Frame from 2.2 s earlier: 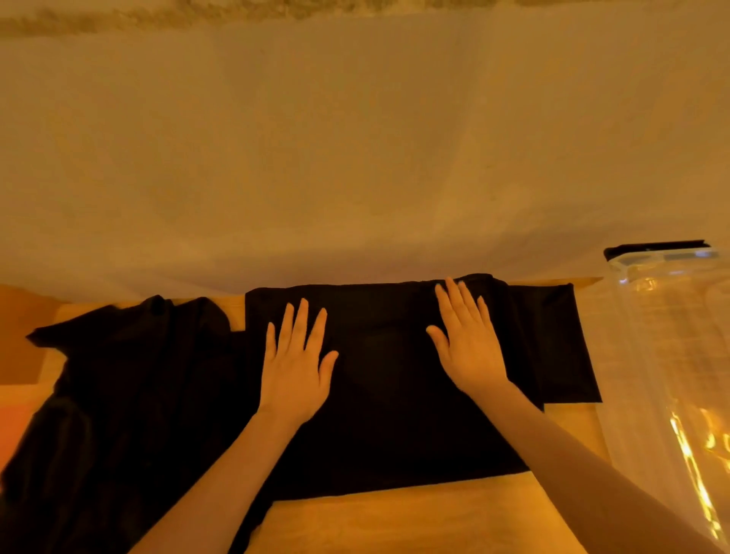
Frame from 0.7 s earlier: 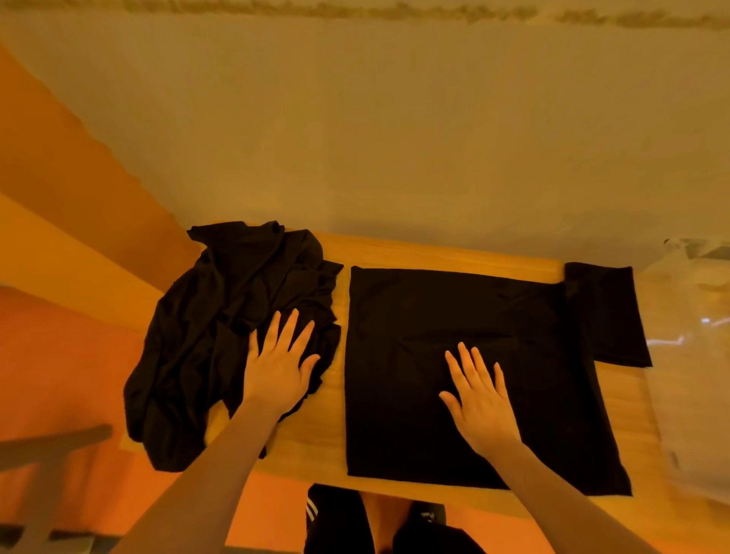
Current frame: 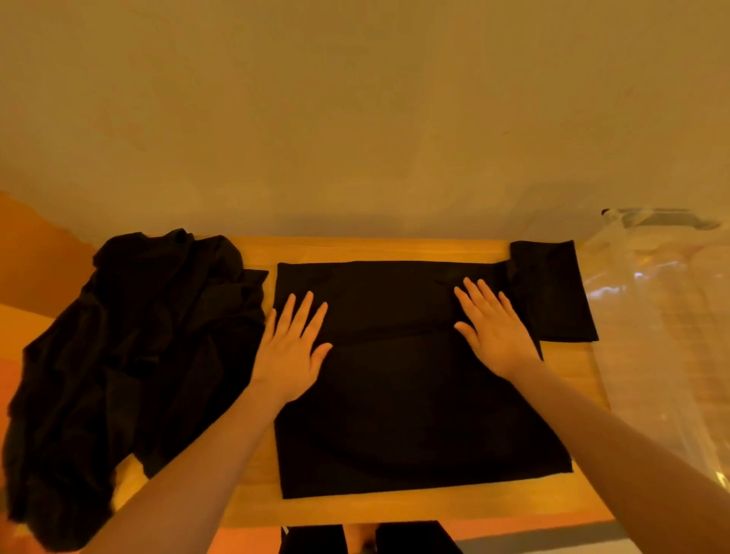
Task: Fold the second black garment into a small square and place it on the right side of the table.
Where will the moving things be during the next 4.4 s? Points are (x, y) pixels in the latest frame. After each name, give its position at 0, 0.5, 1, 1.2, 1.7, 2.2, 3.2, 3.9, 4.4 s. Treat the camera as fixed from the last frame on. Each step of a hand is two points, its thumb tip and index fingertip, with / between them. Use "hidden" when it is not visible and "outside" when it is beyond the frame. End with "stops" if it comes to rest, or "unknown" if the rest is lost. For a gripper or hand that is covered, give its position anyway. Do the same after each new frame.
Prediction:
black garment: (405, 375) (405, 375) (406, 365) (406, 366) (406, 367) (408, 389) (564, 434) (442, 409) (398, 336)
left hand: (329, 340)/(319, 300) (303, 271)/(289, 260) (329, 289)/(315, 267) (345, 342)/(331, 310) (349, 461)/(332, 418) (315, 520)/(300, 469) (203, 384)/(212, 411) (265, 293)/(269, 300) (325, 275)/(318, 250)
right hand: (455, 318)/(461, 284) (491, 266)/(497, 265) (479, 286)/(482, 261) (480, 340)/(486, 307) (508, 442)/(509, 398) (522, 504)/(507, 458) outside (596, 264)/(598, 272) (461, 261)/(461, 233)

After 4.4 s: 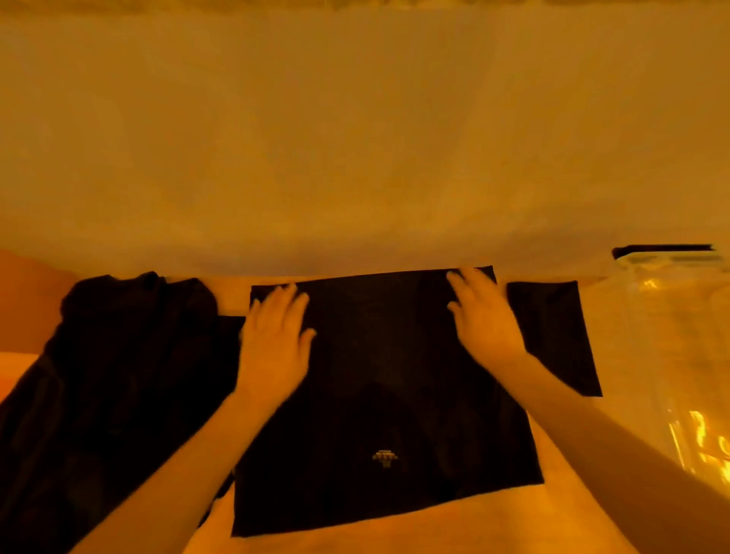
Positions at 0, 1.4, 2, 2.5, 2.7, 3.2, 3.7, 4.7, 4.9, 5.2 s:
black garment: (382, 394) (391, 457) (399, 495) (385, 431) (383, 425) (396, 429) (399, 424) (392, 430) (392, 429) (394, 436)
left hand: (304, 328)/(296, 299) outside outside (234, 384)/(229, 368) (340, 466)/(325, 422) (334, 411)/(331, 367) (371, 372)/(364, 324) (378, 484)/(377, 432) outside outside
right hand: (454, 306)/(454, 274) outside/(481, 517) (528, 537)/(509, 509) (503, 349)/(487, 320) (443, 417)/(441, 379) (465, 480)/(486, 437) (443, 445)/(453, 404) (411, 520)/(401, 464) outside/(421, 533) outside/(430, 550)

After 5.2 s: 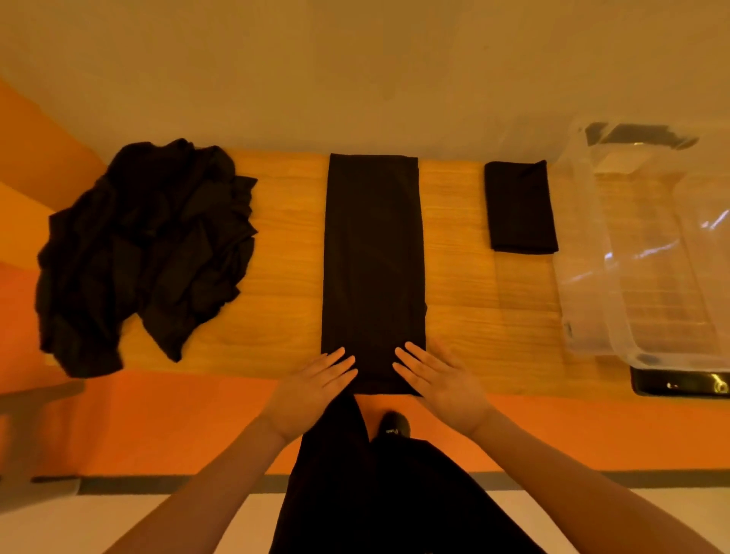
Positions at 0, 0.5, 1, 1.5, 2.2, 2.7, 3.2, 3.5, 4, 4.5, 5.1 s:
black garment: (374, 274) (383, 290) (383, 263) (379, 251) (379, 240) (378, 235) (375, 238) (376, 230) (383, 241) (383, 227) (385, 227)
left hand: (329, 393)/(354, 374) (346, 351)/(355, 356) (355, 234)/(352, 252) (349, 197)/(353, 203) (343, 179)/(339, 176) (357, 218)/(353, 189) (343, 287)/(345, 286) (336, 262)/(344, 259) (344, 266)/(348, 259) (345, 199)/(347, 213) (344, 231)/(334, 231)
right hand: (418, 407)/(399, 368) (419, 342)/(413, 349) (425, 229)/(418, 244) (398, 209)/(397, 201) (405, 185)/(414, 178) (399, 203)/(414, 183) (413, 293)/(413, 274) (418, 262)/(410, 249) (427, 251)/(418, 247) (425, 197)/(423, 201) (430, 245)/(439, 239)

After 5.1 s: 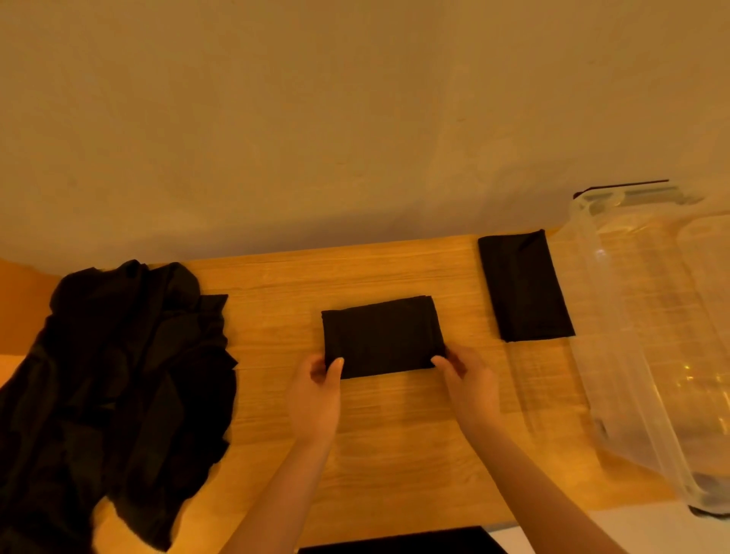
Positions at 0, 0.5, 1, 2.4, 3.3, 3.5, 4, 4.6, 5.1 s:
black garment: (382, 337) (384, 343) (379, 347) (369, 349) (374, 350) (374, 352) (377, 349) (380, 359) (380, 364)
left hand: (337, 355)/(325, 349) (333, 367)/(331, 373) (331, 366)/(334, 363) (322, 310)/(324, 316) (354, 350)/(347, 323) (357, 357)/(338, 320) (357, 369)/(348, 329) (336, 354)/(331, 345) (340, 370)/(331, 363)
right hand: (437, 354)/(444, 337) (431, 348)/(434, 350) (431, 349)/(431, 350) (403, 313)/(405, 303) (381, 356)/(390, 322) (384, 356)/(401, 327) (386, 367)/(392, 325) (398, 353)/(403, 314) (398, 348)/(406, 311)

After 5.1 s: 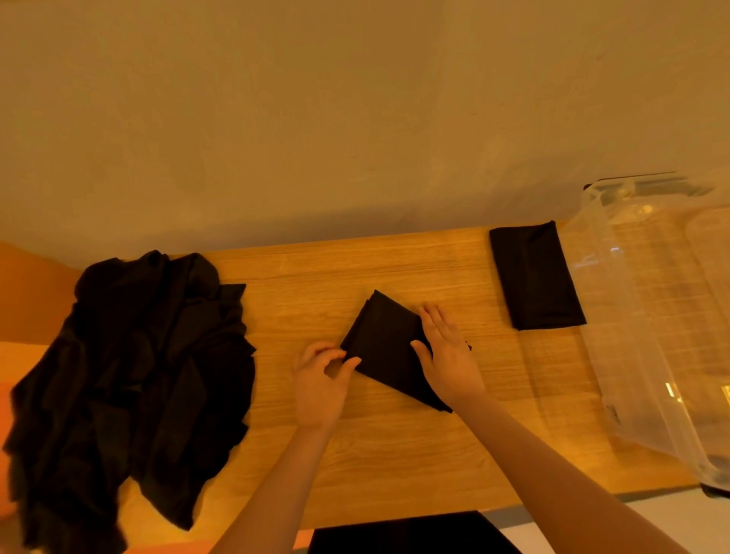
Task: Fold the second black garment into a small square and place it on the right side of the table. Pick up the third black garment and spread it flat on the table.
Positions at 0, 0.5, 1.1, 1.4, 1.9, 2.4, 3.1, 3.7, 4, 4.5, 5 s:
black garment: (397, 348) (396, 347) (404, 348) (403, 350) (455, 318) (531, 275) (547, 275) (534, 259) stops
black garment: hidden hidden hidden hidden hidden hidden hidden hidden hidden (95, 425) (77, 417)
left hand: (356, 356)/(347, 351) (353, 342)/(353, 352) (385, 343)/(369, 305) (378, 358)/(367, 361) (449, 287)/(444, 279) (524, 236)/(519, 238) (523, 293)/(508, 248) (467, 309)/(442, 273) (284, 406)/(250, 353) (63, 421)/(23, 403) (35, 429)/(30, 415)
right hand: (412, 335)/(420, 299) (411, 337)/(418, 300) (421, 346)/(426, 307) (430, 357)/(438, 319) (467, 331)/(484, 298) (565, 306)/(560, 301) (543, 318)/(571, 303) (515, 321)/(514, 284) (351, 396)/(342, 316) (121, 408)/(107, 355) (70, 367)/(69, 363)

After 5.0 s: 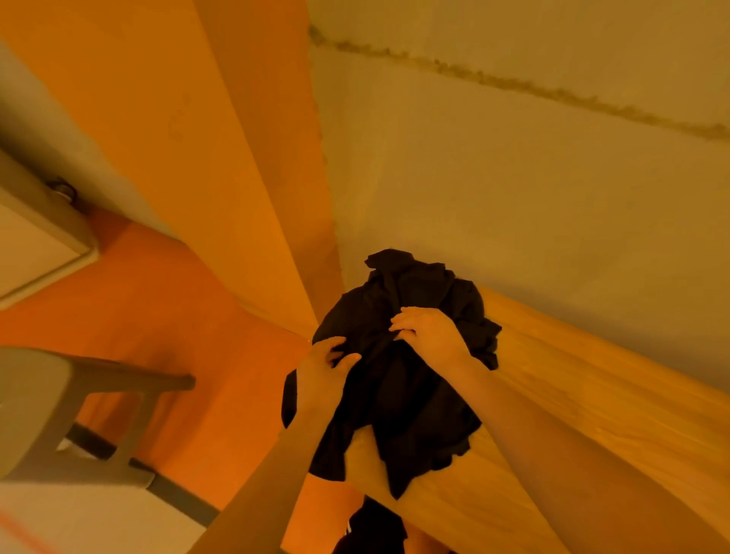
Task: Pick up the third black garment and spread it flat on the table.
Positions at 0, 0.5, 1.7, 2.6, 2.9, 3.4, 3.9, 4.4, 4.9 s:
black garment: (382, 360) (445, 382) outside outside outside outside outside outside outside
left hand: (356, 351)/(347, 337) (477, 303)/(481, 288) outside outside outside outside outside outside outside
right hand: (397, 323)/(387, 318) (540, 290)/(526, 280) outside unknown

